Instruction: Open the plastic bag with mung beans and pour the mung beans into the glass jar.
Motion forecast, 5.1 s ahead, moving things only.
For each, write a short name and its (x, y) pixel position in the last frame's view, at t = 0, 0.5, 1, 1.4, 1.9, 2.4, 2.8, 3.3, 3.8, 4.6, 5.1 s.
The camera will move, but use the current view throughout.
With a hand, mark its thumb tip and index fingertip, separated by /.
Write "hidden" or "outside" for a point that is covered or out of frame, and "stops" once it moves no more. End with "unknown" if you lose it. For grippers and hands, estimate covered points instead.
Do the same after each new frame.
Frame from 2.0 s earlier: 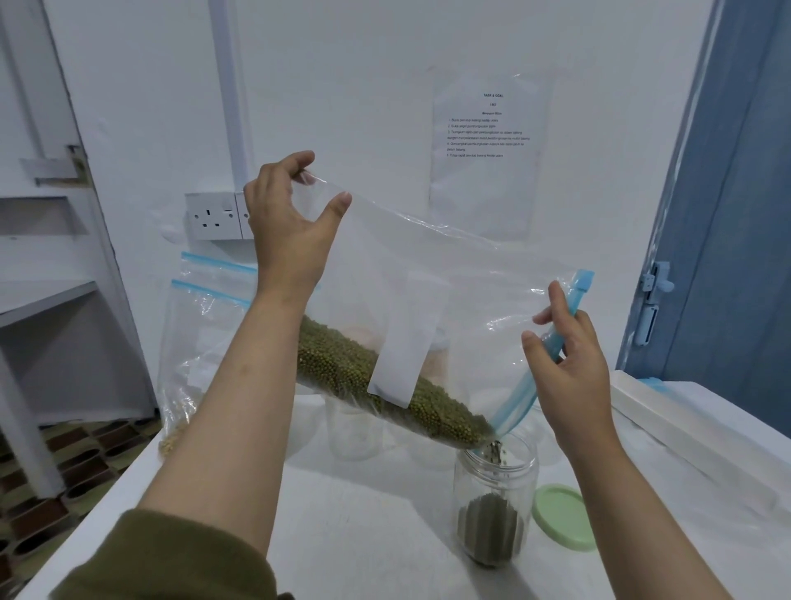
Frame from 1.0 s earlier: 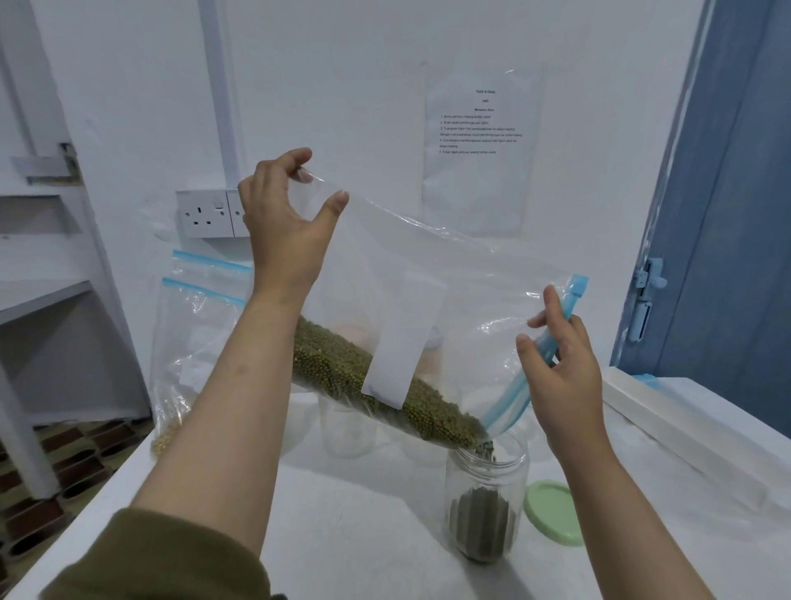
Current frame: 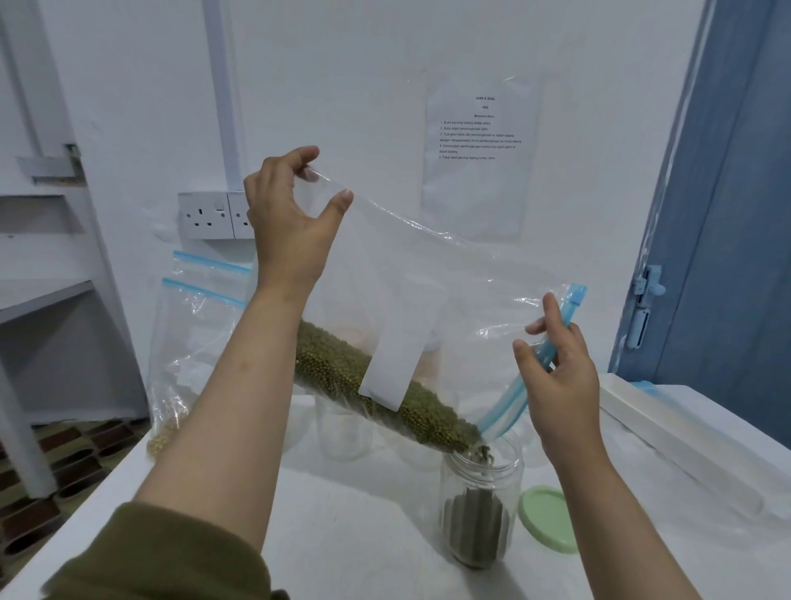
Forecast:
left hand: (346, 189)/(314, 151) (349, 189)/(318, 148) (346, 193)/(316, 154) (348, 192)/(316, 153) (351, 188)/(321, 150) (350, 188)/(320, 150) (351, 187)/(321, 149) (349, 187)/(320, 149) (352, 184)/(324, 145) (354, 184)/(326, 146) (360, 184)/(332, 146)

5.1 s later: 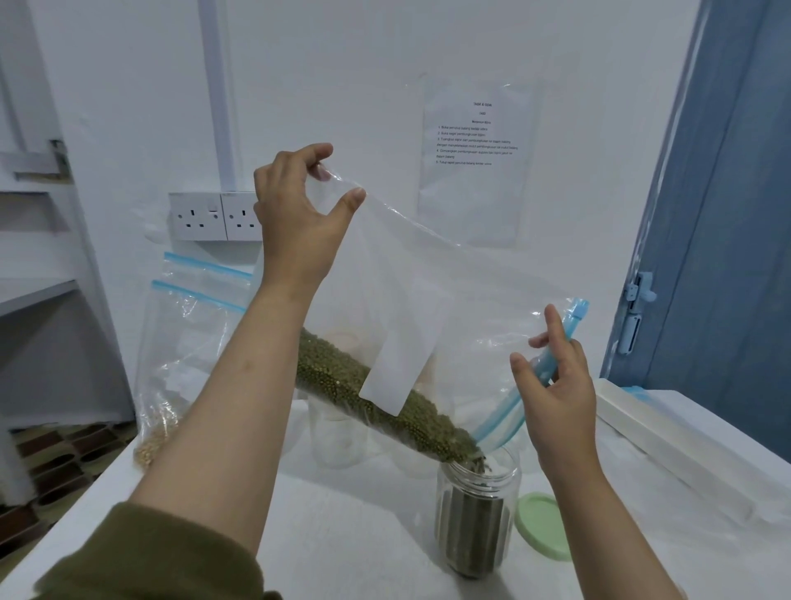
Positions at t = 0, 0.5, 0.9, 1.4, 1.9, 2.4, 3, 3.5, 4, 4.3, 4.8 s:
left hand: (360, 189)/(332, 149) (363, 191)/(335, 151) (363, 190)/(335, 152) (364, 190)/(336, 152) (366, 189)/(338, 151) (369, 188)/(341, 150) (372, 189)/(346, 151) (380, 192)/(353, 153) (382, 189)/(355, 151) stops
right hand: (520, 351)/(551, 302) (519, 354)/(548, 312) (519, 356)/(549, 314) (519, 357)/(550, 315) (519, 357)/(550, 316) (521, 357)/(549, 316) (518, 357)/(538, 327) (503, 315)/(508, 271) (496, 305)/(502, 264) (496, 304)/(511, 256) (483, 313)/(507, 259)

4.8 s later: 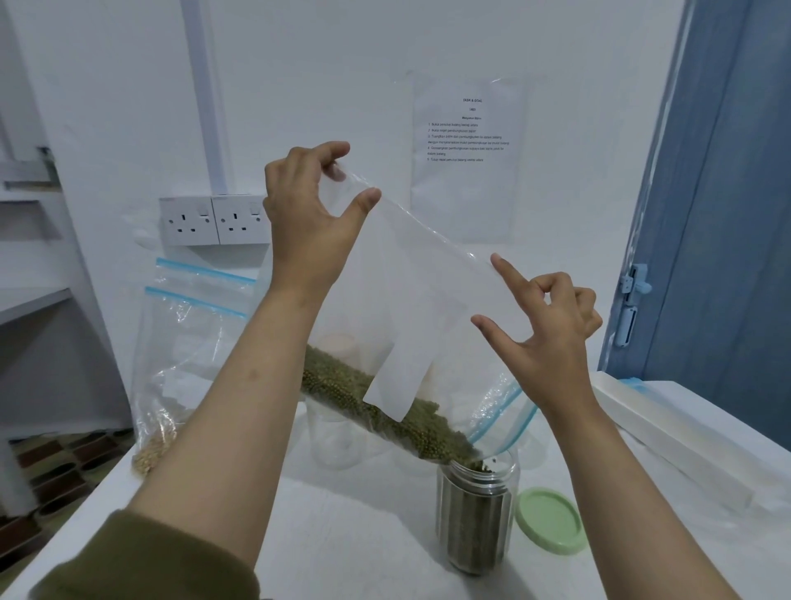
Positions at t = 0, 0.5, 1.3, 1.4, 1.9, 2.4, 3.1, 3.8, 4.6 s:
left hand: (375, 188)/(346, 149) (378, 188)/(351, 149) (383, 183)/(356, 143) (384, 183)/(356, 143) (382, 183)/(357, 143) (384, 184)/(358, 144) (389, 183)/(363, 142) stops
right hand: (477, 310)/(500, 255) (482, 313)/(500, 260) (488, 310)/(505, 259) (488, 309)/(507, 260) (489, 312)/(507, 262) (490, 312)/(506, 263) (494, 313)/(518, 260) (490, 317)/(506, 268) (490, 319)/(505, 269)

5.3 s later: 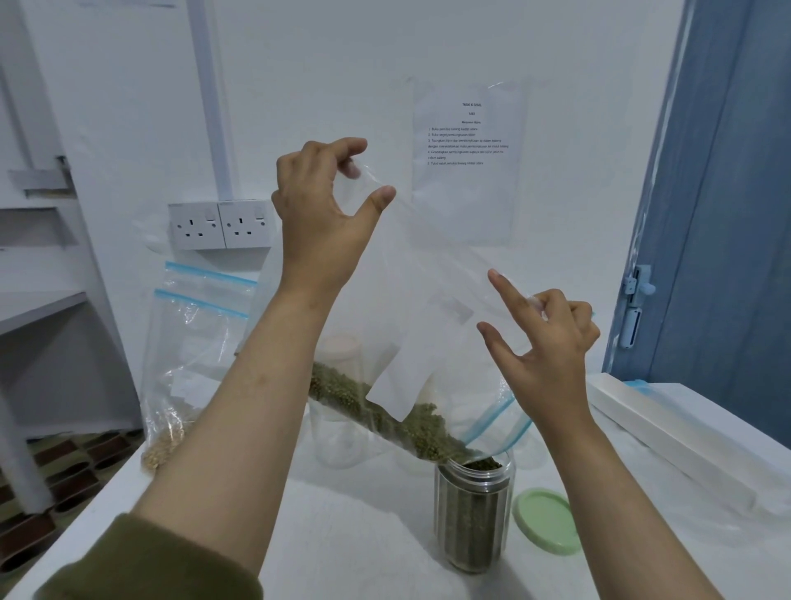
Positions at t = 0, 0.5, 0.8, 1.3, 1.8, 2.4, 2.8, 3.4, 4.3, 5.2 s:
left hand: (390, 186)/(364, 146) (390, 187)/(364, 148) (388, 185)/(363, 146) (387, 180)/(362, 141) (385, 179)/(359, 140) (379, 180)/(354, 141) (379, 177)/(354, 137) (377, 175)/(352, 136) (375, 175)/(348, 137) (376, 182)/(352, 145)
right hand: (486, 322)/(499, 272) (483, 319)/(496, 273) (483, 315)/(497, 266) (485, 312)/(507, 261) (481, 312)/(501, 264) (474, 311)/(485, 270) (479, 304)/(494, 261) (478, 298)/(493, 256) (479, 296)/(493, 252) (465, 311)/(462, 270)

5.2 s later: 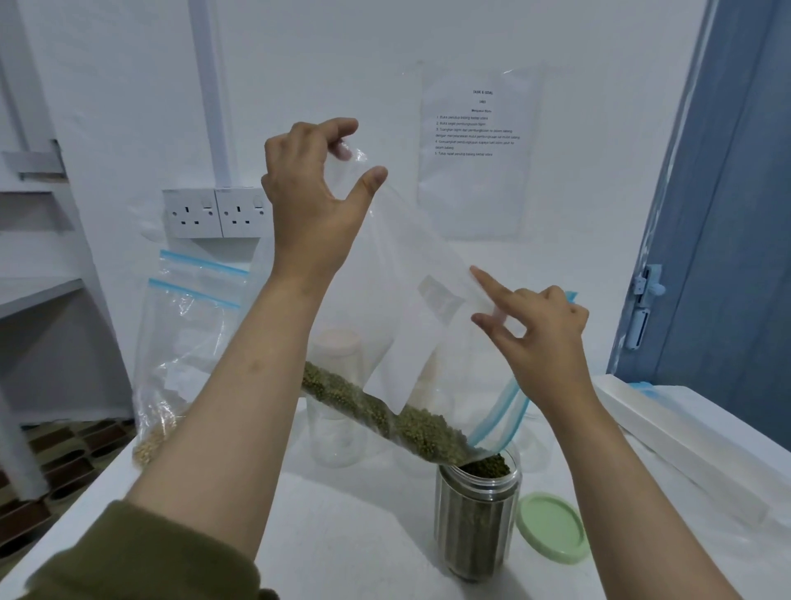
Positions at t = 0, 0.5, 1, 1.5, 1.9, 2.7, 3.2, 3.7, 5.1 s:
clear zip bag of mung beans: (404, 327) (404, 323) (403, 321) (401, 323) (398, 317) (393, 320) stops
left hand: (383, 169)/(358, 128) (377, 161)/(349, 122) (378, 160)/(350, 121) (378, 162)/(350, 121) (375, 154)/(346, 114) (365, 159)/(336, 118) (362, 154)/(330, 113) (360, 147)/(331, 106) (357, 138)/(327, 98)
right hand: (473, 310)/(472, 266) (478, 305)/(481, 261) (479, 305)/(483, 260) (478, 305)/(482, 264) (481, 304)/(485, 260) (477, 304)/(483, 262) (476, 301)/(484, 259) (475, 300)/(483, 257) (476, 295)/(485, 250)

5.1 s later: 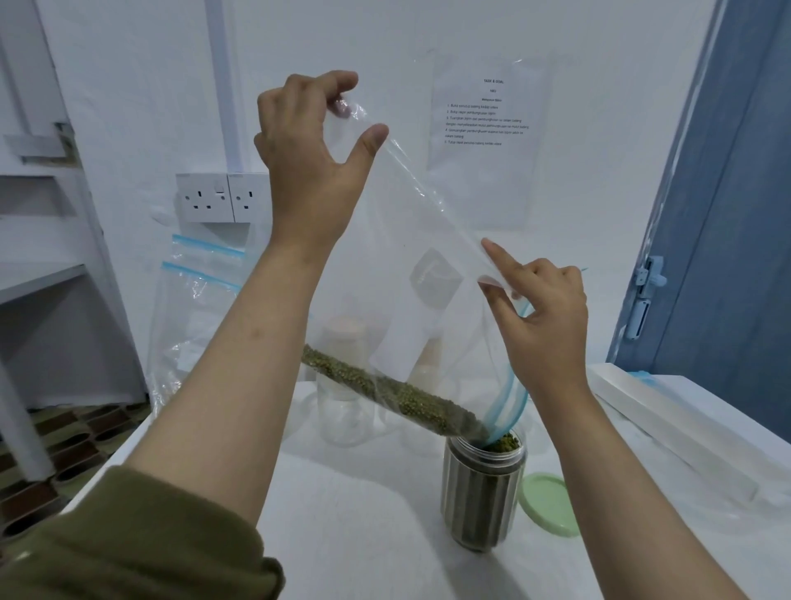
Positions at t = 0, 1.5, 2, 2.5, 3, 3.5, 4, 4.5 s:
clear zip bag of mung beans: (405, 297) (404, 309) (407, 313) (399, 318) (389, 310) (360, 339) (333, 401) (329, 408)
left hand: (381, 122)/(352, 82) (374, 146)/(345, 106) (379, 165)/(346, 124) (352, 180)/(314, 142) (325, 190)/(278, 147) (286, 278)/(234, 235) (261, 414)/(212, 373) (284, 409)/(250, 379)
right hand: (489, 277)/(500, 234) (486, 285)/(495, 241) (481, 311)/(506, 260) (483, 343)/(512, 296) (494, 318)/(515, 277) (454, 339)/(491, 285) (406, 376)/(425, 319) (407, 385)/(415, 326)

